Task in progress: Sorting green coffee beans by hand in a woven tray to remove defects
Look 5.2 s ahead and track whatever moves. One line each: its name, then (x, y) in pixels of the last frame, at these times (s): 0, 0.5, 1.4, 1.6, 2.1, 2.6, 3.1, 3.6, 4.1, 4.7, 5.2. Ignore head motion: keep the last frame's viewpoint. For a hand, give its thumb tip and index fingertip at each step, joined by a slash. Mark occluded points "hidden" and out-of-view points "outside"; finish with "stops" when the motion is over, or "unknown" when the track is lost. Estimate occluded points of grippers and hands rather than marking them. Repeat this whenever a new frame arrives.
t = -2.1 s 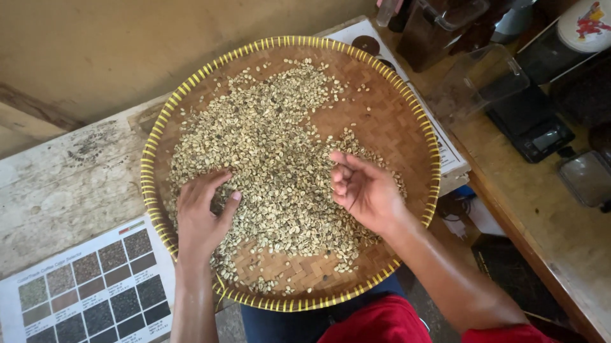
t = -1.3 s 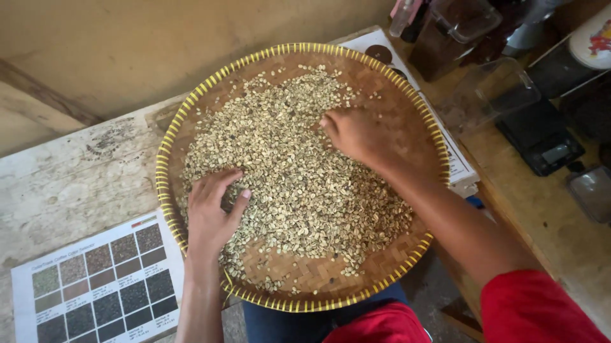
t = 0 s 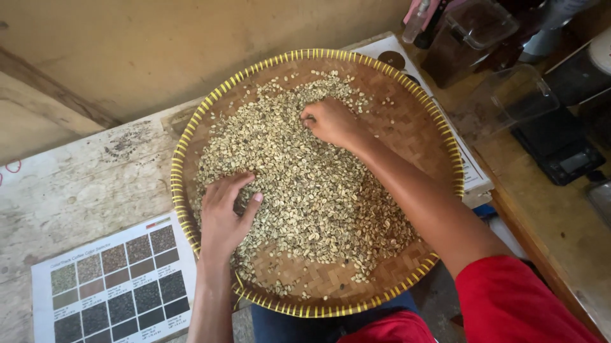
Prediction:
right hand: (306, 124)/(301, 122) (329, 104)/(320, 112) (322, 132)/(317, 128) (312, 110)/(309, 108) (297, 101)/(290, 98) (296, 93)/(294, 94) (303, 93)/(302, 93) (312, 104)/(309, 103) (305, 83)/(318, 97) (364, 149)/(354, 148) (385, 170)/(383, 143)

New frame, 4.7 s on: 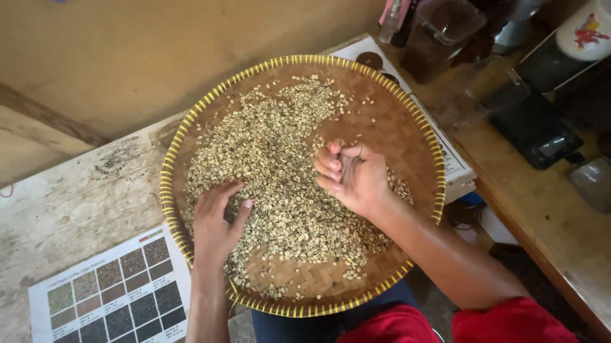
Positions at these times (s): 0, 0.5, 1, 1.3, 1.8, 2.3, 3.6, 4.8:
left hand: (250, 201)/(243, 186) (250, 202)/(244, 185) (251, 205)/(244, 186) (251, 204)/(244, 186) (252, 204)/(244, 185) (246, 203)/(242, 187) (252, 211)/(245, 175) (268, 213)/(253, 183)
right hand: (346, 151)/(335, 151) (365, 170)/(363, 143) (496, 61)/(476, 55) (455, 84)/(452, 83) (328, 229)/(298, 180) (279, 264)/(255, 238) (279, 220)/(271, 176) (347, 174)/(348, 174)

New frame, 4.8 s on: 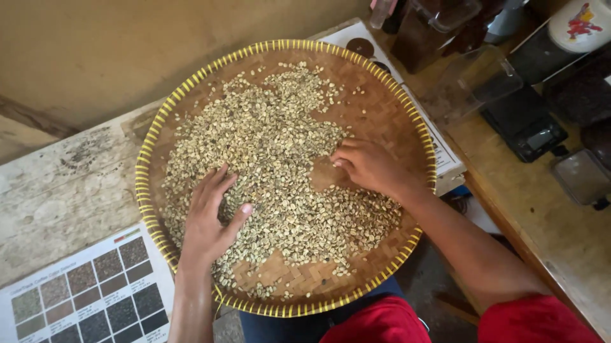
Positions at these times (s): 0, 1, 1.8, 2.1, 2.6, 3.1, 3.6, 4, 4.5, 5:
left hand: (253, 207)/(236, 175) (250, 206)/(235, 175) (249, 205)/(233, 174) (249, 204)/(235, 174) (248, 205)/(234, 174) (246, 204)/(232, 174) (247, 203)/(232, 174) (269, 222)/(259, 183) (258, 207)/(248, 180) (254, 205)/(245, 179)
right hand: (335, 165)/(336, 165) (312, 174)/(306, 168) (371, 123)/(366, 127) (395, 149)/(392, 141) (368, 186)/(364, 182) (388, 154)/(383, 158) (336, 178)/(335, 187) (375, 203)/(369, 199) (365, 200)/(361, 195) (366, 200)/(362, 196)

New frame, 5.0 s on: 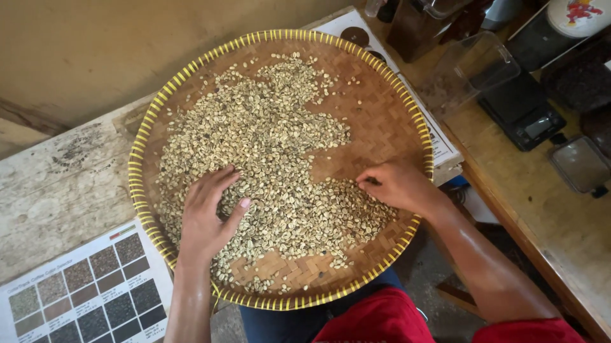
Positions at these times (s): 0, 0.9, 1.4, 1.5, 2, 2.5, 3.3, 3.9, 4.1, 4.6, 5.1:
left hand: (249, 200)/(239, 174) (250, 200)/(241, 174) (251, 200)/(240, 175) (250, 200)/(240, 175) (250, 203)/(241, 178) (247, 203)/(238, 173) (233, 192)/(218, 167) (216, 184)/(200, 163) (230, 189)/(215, 168) (240, 196)/(231, 173) (244, 196)/(237, 176)
right hand: (363, 193)/(358, 189) (358, 189)/(357, 187) (359, 188)/(362, 192) (359, 192)/(360, 192) (449, 95)/(446, 94) (491, 46)/(472, 48) (315, 179)/(298, 170) (292, 199)/(281, 184) (304, 166)/(298, 149) (264, 179)/(248, 155) (303, 170)/(308, 135)

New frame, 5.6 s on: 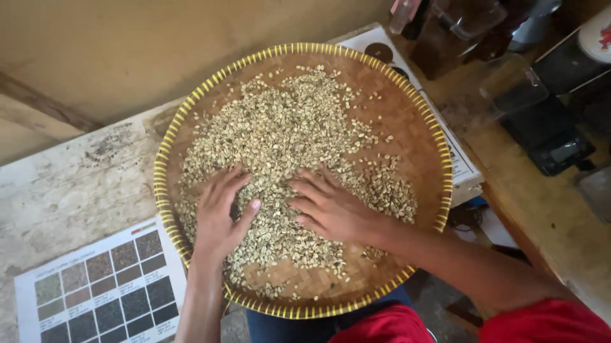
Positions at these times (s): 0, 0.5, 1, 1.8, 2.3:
left hand: (259, 201)/(250, 175) (270, 208)/(264, 200) (264, 205)/(260, 190) stops
right hand: (294, 221)/(289, 201) (323, 155)/(322, 155) (310, 156)/(308, 151) (333, 124)/(320, 135) (296, 154)/(292, 151)

